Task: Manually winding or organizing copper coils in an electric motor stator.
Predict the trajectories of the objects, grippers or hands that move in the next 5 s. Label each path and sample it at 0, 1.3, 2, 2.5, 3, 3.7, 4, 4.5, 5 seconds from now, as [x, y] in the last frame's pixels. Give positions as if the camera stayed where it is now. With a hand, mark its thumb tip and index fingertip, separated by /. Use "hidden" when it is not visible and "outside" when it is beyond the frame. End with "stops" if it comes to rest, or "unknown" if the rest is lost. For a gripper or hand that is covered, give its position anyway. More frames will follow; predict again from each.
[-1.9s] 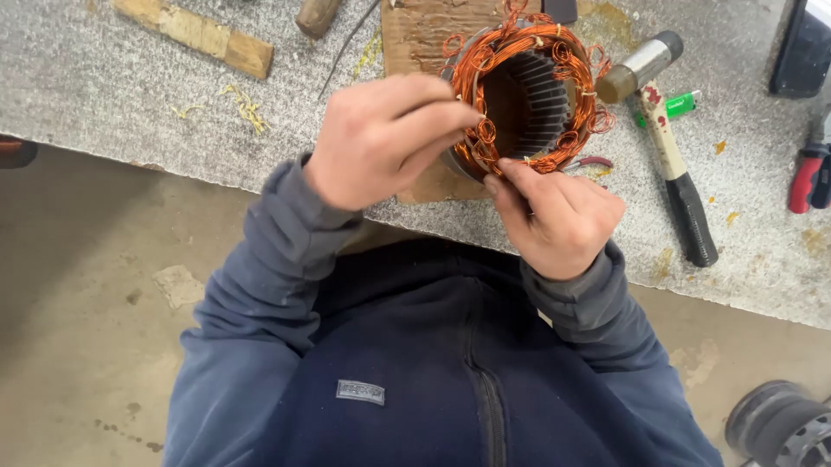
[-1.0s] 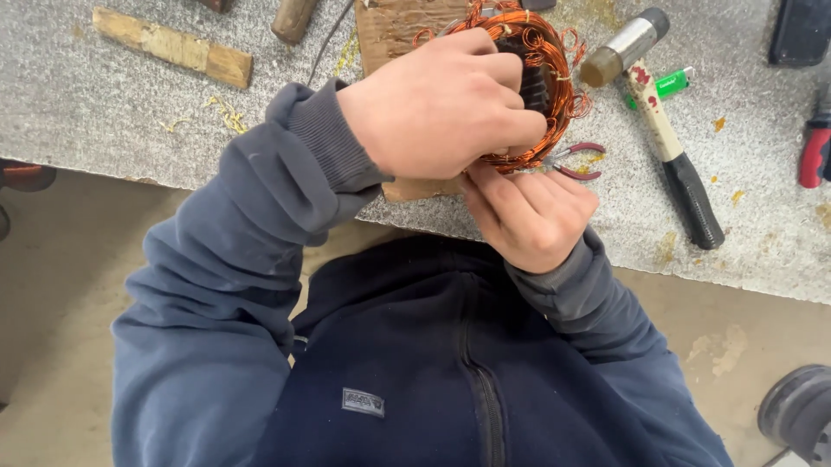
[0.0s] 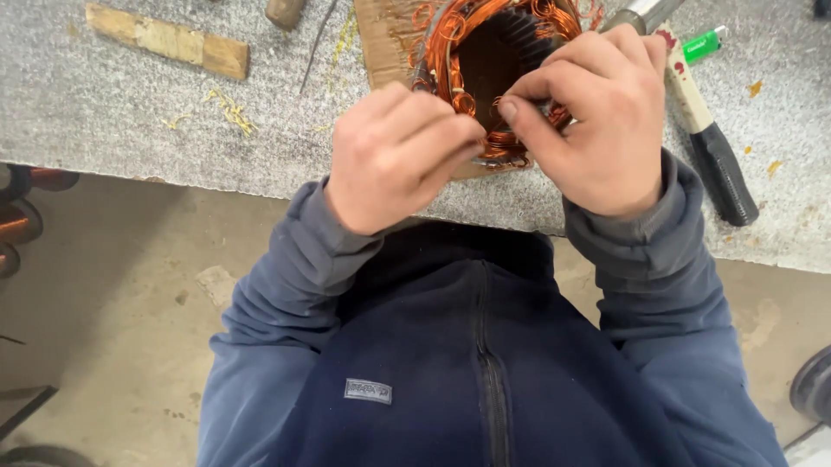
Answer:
motor stator with copper windings: [504, 75] [504, 75] [504, 75] [504, 75] [504, 75] [504, 75] [500, 94] [488, 93] [454, 126]
left hand: [476, 146]/[476, 130] [427, 149]/[449, 126] [418, 128]/[458, 111] [416, 135]/[450, 124] [415, 135]/[443, 128] [371, 63]/outside [385, 94]/[429, 6] [414, 220]/[383, 103] [430, 205]/[428, 201]
right hand: [515, 104]/[523, 107] [472, 157]/[476, 144] [482, 159]/[472, 139] [497, 180]/[477, 157] [490, 177]/[464, 151] [542, 180]/[580, 143] [486, 213]/[593, 113] [533, 169]/[572, 11] [551, 156]/[598, 102]

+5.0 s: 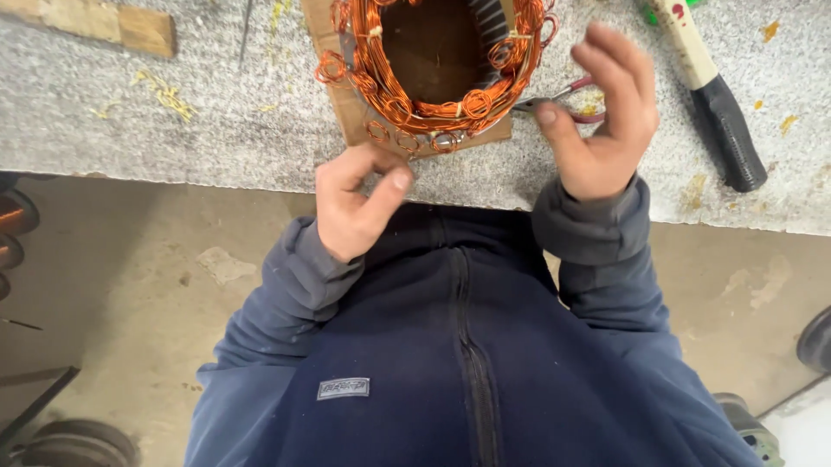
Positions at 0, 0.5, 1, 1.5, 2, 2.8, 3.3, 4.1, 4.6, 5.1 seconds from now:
motor stator with copper windings: [439, 54] [439, 54] [439, 54] [439, 54] [439, 54] [395, 63] [403, 71] [391, 72] [403, 74] [412, 67]
left hand: [403, 174]/[402, 169] [402, 139]/[418, 143] [385, 129]/[406, 131] [413, 134]/[420, 140] [374, 154]/[351, 108] [289, 116]/[275, 15] [394, 132]/[289, 28] [285, 130]/[257, 28] [265, 145]/[258, 29] [376, 190]/[266, 107]
right hand: [531, 108]/[583, 39] [438, 120]/[446, 103] [475, 107]/[505, 87] [499, 108]/[546, 57] [530, 73]/outside [489, 188]/[484, 102] [427, 137]/[510, 17] [435, 161]/[522, 29] [472, 192]/[505, 66] [569, 72]/outside

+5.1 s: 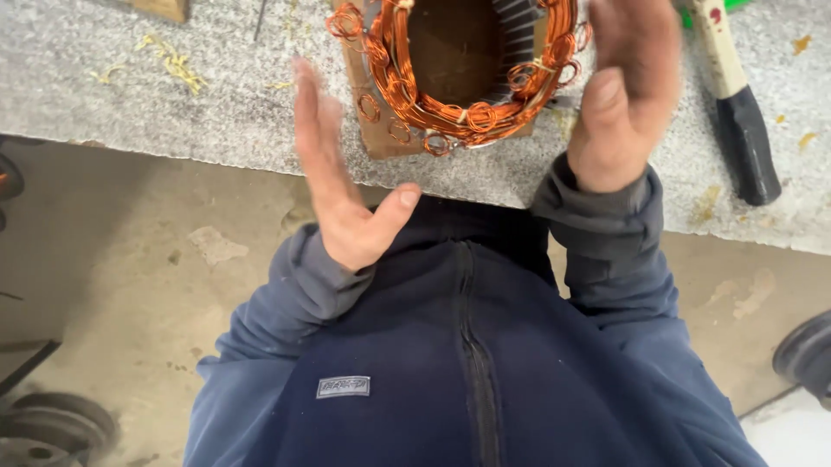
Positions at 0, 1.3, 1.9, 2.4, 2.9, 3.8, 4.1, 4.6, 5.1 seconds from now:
motor stator with copper windings: [467, 60] [467, 60] [462, 55] [459, 57] [447, 66] stops
red-handled needle-nose pliers: [561, 102] [561, 102] [561, 102] [561, 102] [561, 102] [561, 102] [561, 102] [576, 107] [680, 134]
left hand: [413, 188]/[305, 95] [388, 124]/[395, 73] [337, 149]/[340, 23] [416, 169]/[430, 144] [408, 141]/[419, 124] [388, 134]/[389, 123] [396, 118]/[400, 107] [340, 168]/[315, 124] [372, 144]/[354, 124]
right hand: [635, 76]/outside [522, 125]/[544, 95] [558, 160]/[562, 88] [586, 122]/[565, 49] [557, 128]/[552, 57] [572, 120]/[597, 73] [552, 101]/[562, 66] [563, 133]/[582, 81] [681, 156]/[661, 129]

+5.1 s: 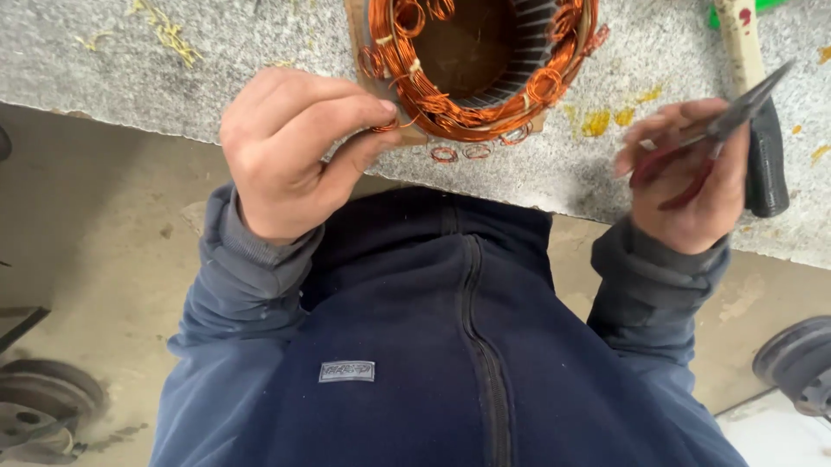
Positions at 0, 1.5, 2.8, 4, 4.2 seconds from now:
red-handled needle-nose pliers: [704, 140] [596, 146] [587, 130] [509, 135] [504, 138]
left hand: [393, 133]/[379, 110] [449, 156]/[500, 125] [444, 155]/[493, 129] [440, 143]/[463, 106] [439, 146]/[465, 109]
right hand: [701, 163]/[682, 134] [605, 173]/[546, 142] [605, 133]/[575, 128] [509, 138]/[534, 125] [506, 134]/[532, 123]

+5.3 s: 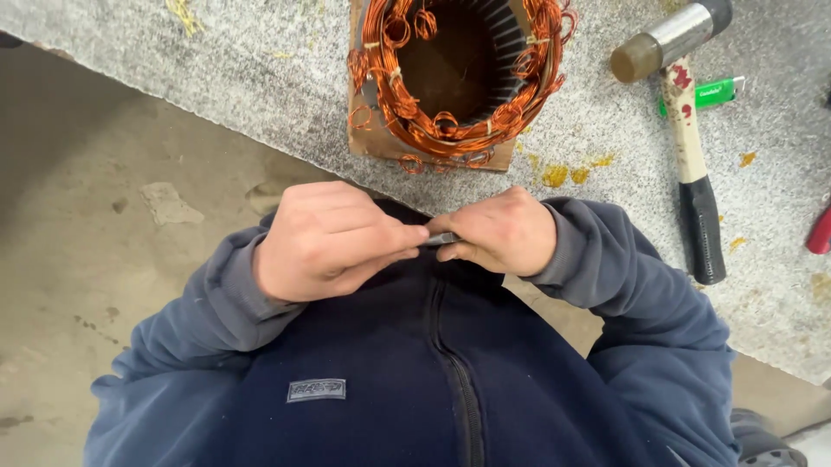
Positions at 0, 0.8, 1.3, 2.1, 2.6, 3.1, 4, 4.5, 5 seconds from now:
red-handled needle-nose pliers: [448, 239] [496, 227] hidden hidden hidden hidden [525, 178] hidden hidden
left hand: [415, 252]/[422, 232] [265, 75]/[257, 38] [295, 53]/[282, 19] [344, 123]/[333, 132] [349, 143]/[340, 150] [366, 143]/[354, 151] [413, 140]/[431, 118] [416, 161]/[435, 130] [440, 168]/[434, 134]
right hand: [443, 260]/[435, 232] [504, 233]/[482, 201] [519, 213]/[490, 185] [512, 233]/[492, 218] [495, 225]/[476, 210] [492, 195]/[468, 167] [513, 182]/[530, 155] [488, 170]/[498, 152] [479, 171]/[490, 128]

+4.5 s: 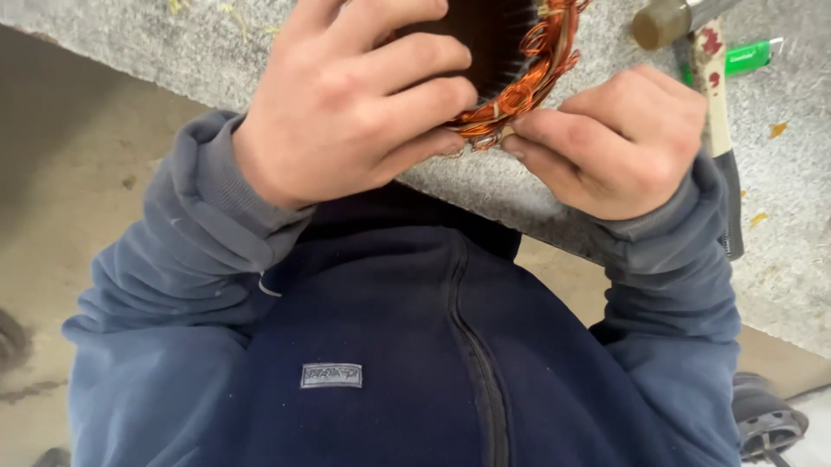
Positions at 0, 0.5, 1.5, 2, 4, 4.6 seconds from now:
left hand: [421, 138]/[444, 97] [453, 145]/[443, 102] [441, 131]/[448, 83] [462, 104]/[487, 92] [368, 132]/[394, 108] [388, 137]/[425, 111]
right hand: [512, 140]/[528, 119] [502, 143]/[517, 86] [568, 137]/[574, 141] [553, 131]/[560, 136] [587, 102]/[564, 103] [552, 115]/[529, 123]

